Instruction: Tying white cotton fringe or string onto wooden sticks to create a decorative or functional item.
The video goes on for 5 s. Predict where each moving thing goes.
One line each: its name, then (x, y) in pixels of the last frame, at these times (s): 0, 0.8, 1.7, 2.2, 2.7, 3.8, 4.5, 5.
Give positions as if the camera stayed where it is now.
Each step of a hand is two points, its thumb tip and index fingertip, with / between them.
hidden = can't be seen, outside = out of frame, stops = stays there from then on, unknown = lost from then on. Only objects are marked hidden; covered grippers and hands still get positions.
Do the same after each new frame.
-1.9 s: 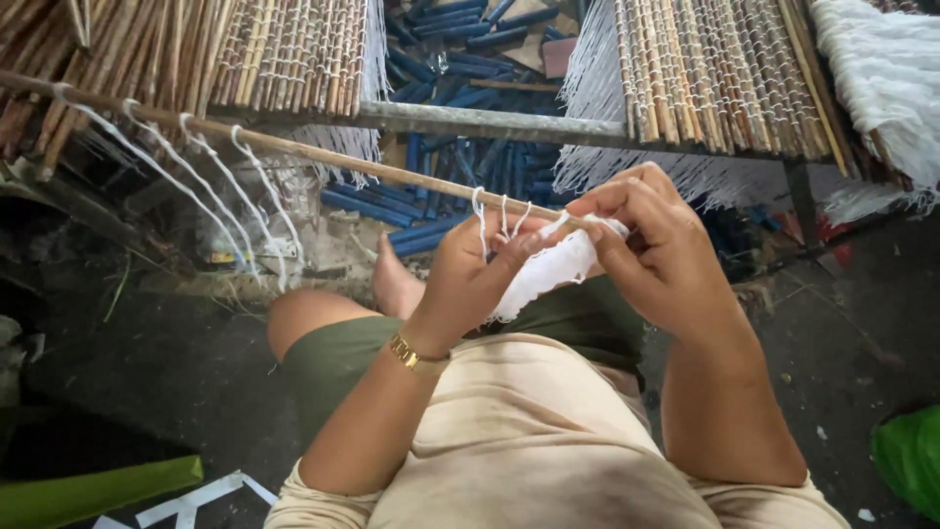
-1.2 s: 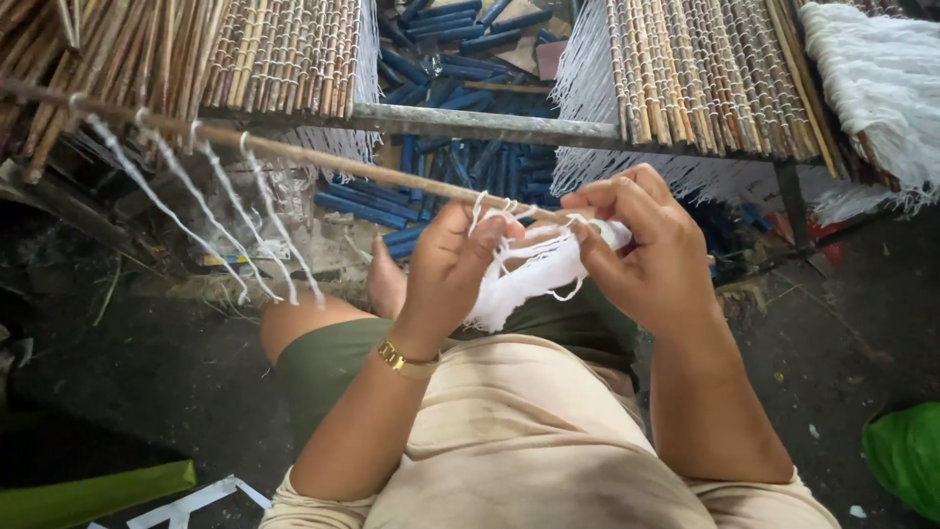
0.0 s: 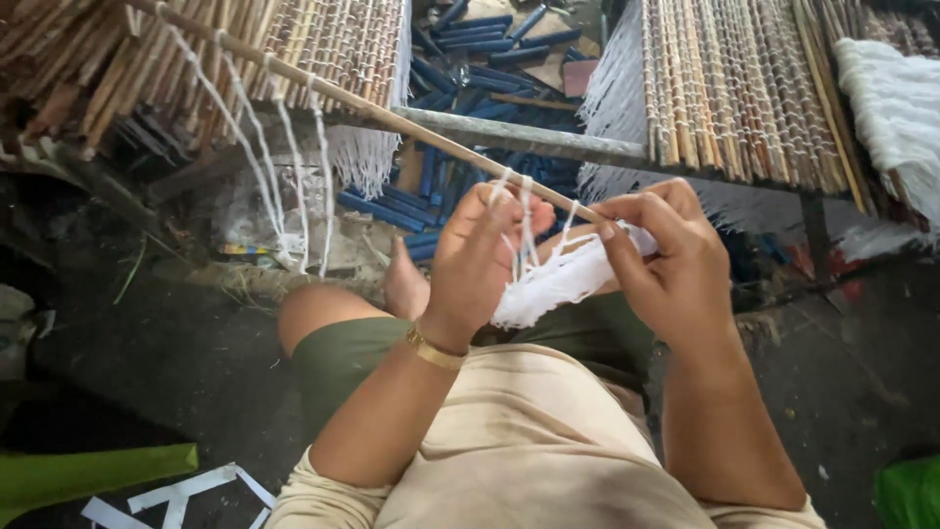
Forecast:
wooden stick: (352, 101) (330, 120) (338, 101) (369, 114) (490, 46) (357, 138) (360, 150) (360, 130)
bundle of white cotton strings: (566, 276) (575, 275) (578, 276) (580, 263) (656, 239) (592, 254) (578, 270) (589, 266)
left hand: (501, 199)/(515, 217) (547, 238)/(519, 246) (503, 193)/(508, 231) (381, 161)/(395, 141) (405, 233)/(421, 241) (580, 244)/(586, 238) (544, 219)/(556, 228) (570, 237)/(581, 238)
right hand: (604, 223)/(601, 212) (604, 228)/(600, 216) (602, 221)/(597, 207) (632, 211)/(634, 201) (721, 137)/(733, 129) (634, 229)/(621, 218) (617, 226)/(636, 240) (635, 222)/(612, 215)

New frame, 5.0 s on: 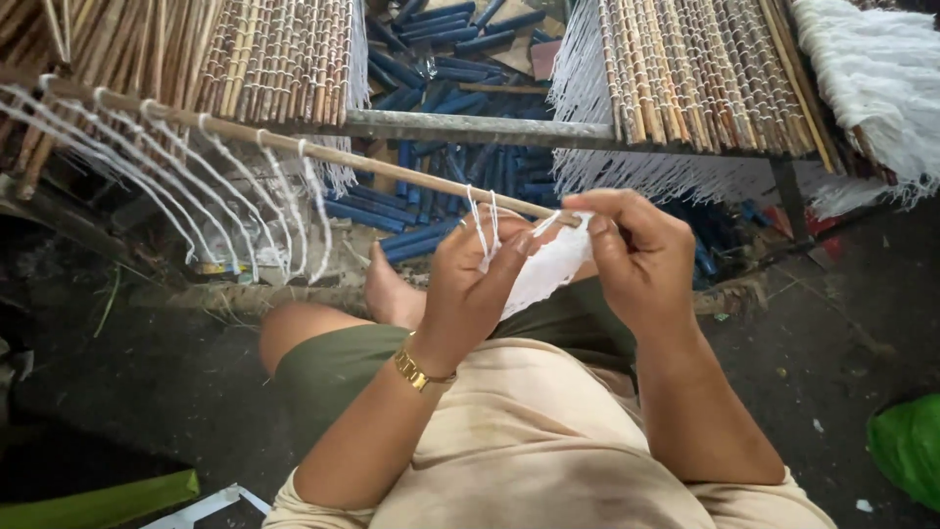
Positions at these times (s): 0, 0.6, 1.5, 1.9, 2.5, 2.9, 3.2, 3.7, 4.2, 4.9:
wooden stick: (294, 145) (285, 174) (288, 163) (254, 141) (357, 56) (305, 100) (307, 113) (304, 123) (308, 127) (287, 159)
bundle of white cotton strings: (549, 262) (536, 275) (546, 268) (531, 263) (597, 230) (564, 234) (567, 243) (565, 248) (559, 250) (533, 255)
left hand: (526, 235)/(539, 234) (531, 238)/(534, 233) (427, 204)/(452, 238) (329, 203)/(347, 169) (412, 258)/(425, 268) (557, 214)/(562, 206) (553, 215)/(551, 215) (561, 232)/(542, 243) (538, 219)/(559, 231) (504, 209)/(523, 199)
right hand: (592, 211)/(568, 206) (566, 220)/(567, 216) (588, 222)/(584, 224) (575, 211)/(585, 208) (646, 138)/(661, 141) (603, 191)/(598, 182) (599, 199)/(592, 188) (601, 206)/(585, 191) (600, 197)/(586, 195) (565, 216)/(551, 208)

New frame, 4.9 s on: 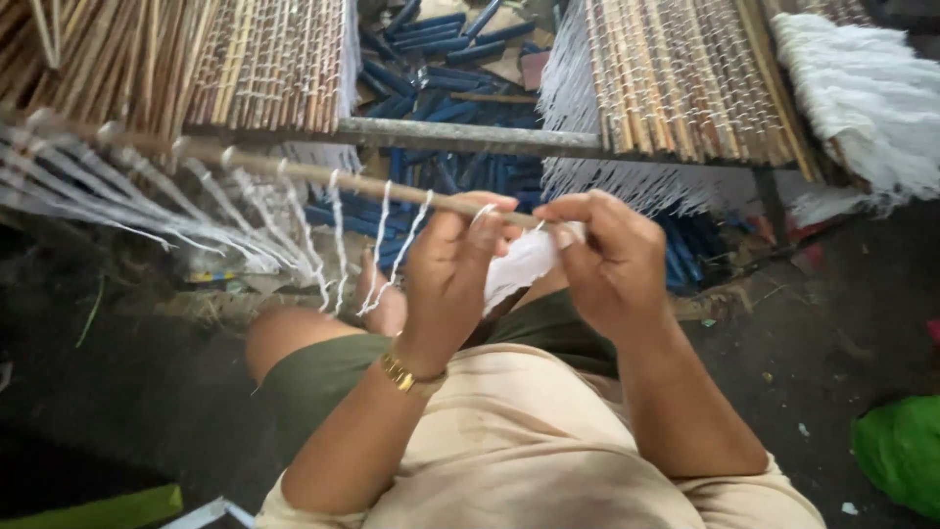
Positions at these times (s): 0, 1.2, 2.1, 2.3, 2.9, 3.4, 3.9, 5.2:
wooden stick: (279, 166) (274, 221) (260, 203) (277, 204) (265, 174) (276, 172) (299, 149) outside
bundle of white cotton strings: (521, 262) (457, 320) stops
left hand: (492, 216)/(511, 206) (417, 234)/(435, 225) (372, 215)/(392, 206) (443, 230)/(461, 223) (471, 232)/(490, 234) (478, 232)/(474, 234) (484, 222)/(501, 256) (434, 292)/(446, 305)
right hand: (553, 223)/(539, 215) (567, 240)/(553, 212) (665, 253)/(675, 214) (622, 238)/(613, 204) (561, 235)/(529, 210) (562, 232)/(531, 212) (568, 224)/(541, 200) outside

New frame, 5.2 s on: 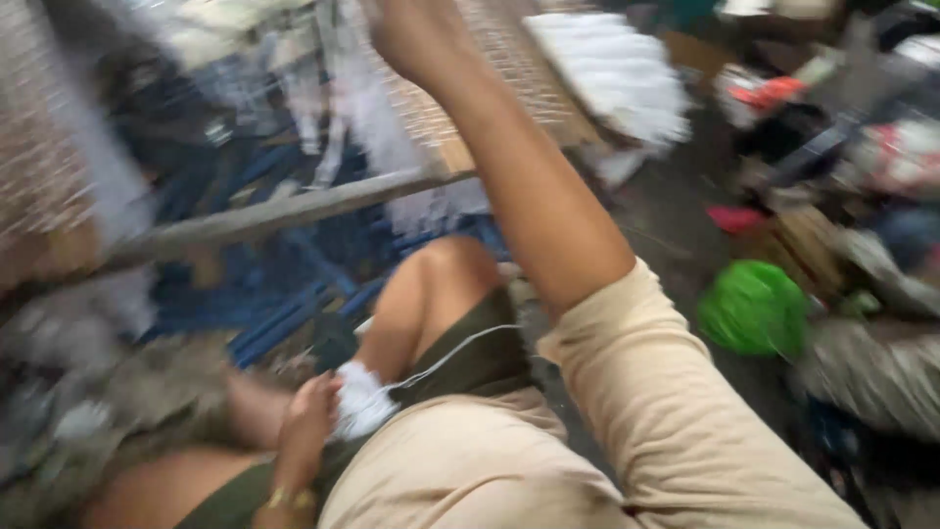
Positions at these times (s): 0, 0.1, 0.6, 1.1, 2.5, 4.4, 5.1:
wooden stick: (303, 39) (311, 29) (161, 82) (54, 128) hidden hidden hidden
left hand: (322, 378)/(341, 384) (329, 374)/(344, 375) (346, 371)/(357, 377) (325, 376)/(344, 385) (365, 372)/(367, 378) (318, 396)/(334, 373) (317, 408)/(351, 399)
right hand: (396, 17)/outside (362, 68)/(301, 16) (282, 167)/(255, 141) (130, 220)/(119, 192) (353, 207)/(330, 184) (584, 295)/(593, 285) (587, 293)/(596, 286)

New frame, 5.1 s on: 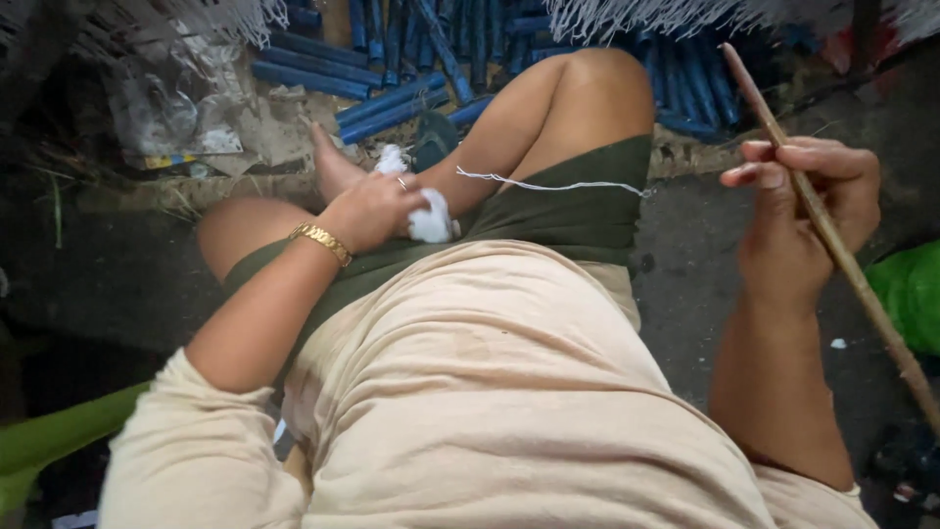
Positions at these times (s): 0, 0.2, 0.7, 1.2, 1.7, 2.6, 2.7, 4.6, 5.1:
wooden stick: (849, 264) (838, 274) (924, 327) (918, 346) (847, 351) (826, 337) (822, 323) hidden (781, 337)
bundle of white cotton strings: (421, 206) (433, 192) (610, 134) (559, 148) (599, 104) (660, 87) (662, 89) outside (572, 191)
left hand: (381, 194)/(417, 199) (412, 184)/(429, 166) (573, 123)/(585, 88) (589, 196)/(628, 138) (615, 94)/(614, 63) (628, 77)/(648, 61) (628, 77)/(655, 53) (620, 146)/(606, 158) (446, 35)/(457, 35)
right hand: (767, 162)/(789, 158) (746, 175)/(751, 163) (829, 182)/(829, 179) (810, 180)/(797, 178) (716, 195)/(718, 194) (715, 182)/(706, 177) (728, 184)/(714, 176) outside (616, 180)/(627, 185)

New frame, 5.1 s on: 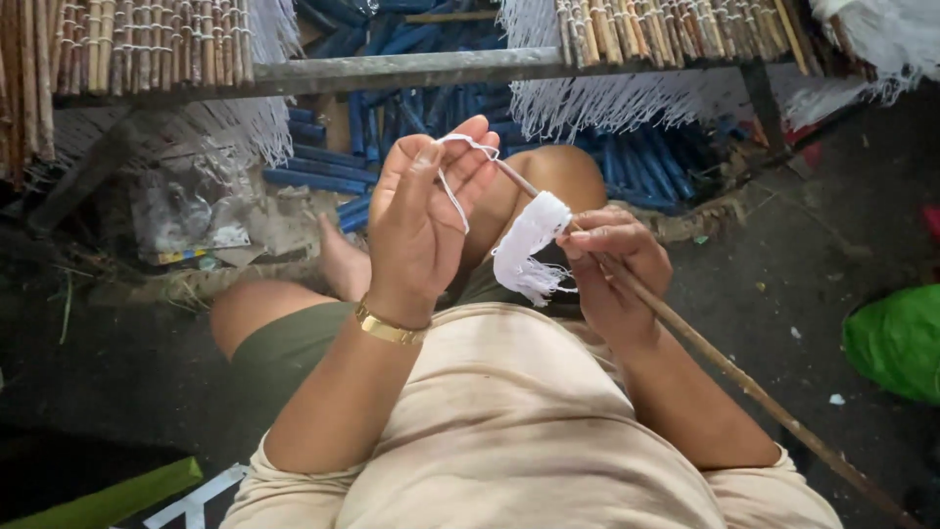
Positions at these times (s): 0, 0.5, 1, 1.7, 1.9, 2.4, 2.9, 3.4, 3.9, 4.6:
wooden stick: (705, 350) (688, 282) (545, 154) (310, 168) (216, 147) (266, 151) (343, 205) (321, 196) (260, 207) (262, 194)
bundle of white cotton strings: (529, 247) (531, 241) (364, 199) (406, 225) (410, 257) (431, 229) (454, 232) (458, 257) (478, 248) (466, 268)
left hand: (431, 146)/(439, 145) (508, 200)/(510, 201) (278, 167)/(260, 127) (215, 160)/(232, 142) (398, 179)/(409, 159) (439, 202)/(437, 197) (199, 187)/(265, 140) (192, 195)/(227, 123) (489, 223)/(484, 198) (474, 221)/(463, 210)
right hand: (565, 239)/(573, 242) (579, 218)/(583, 220) (654, 164)/(659, 166) (587, 210)/(574, 203) (508, 205)/(505, 206) (490, 188)/(498, 181) (532, 209)/(533, 204) (527, 193)/(519, 184) (491, 209)/(481, 204) (478, 223)/(476, 229)

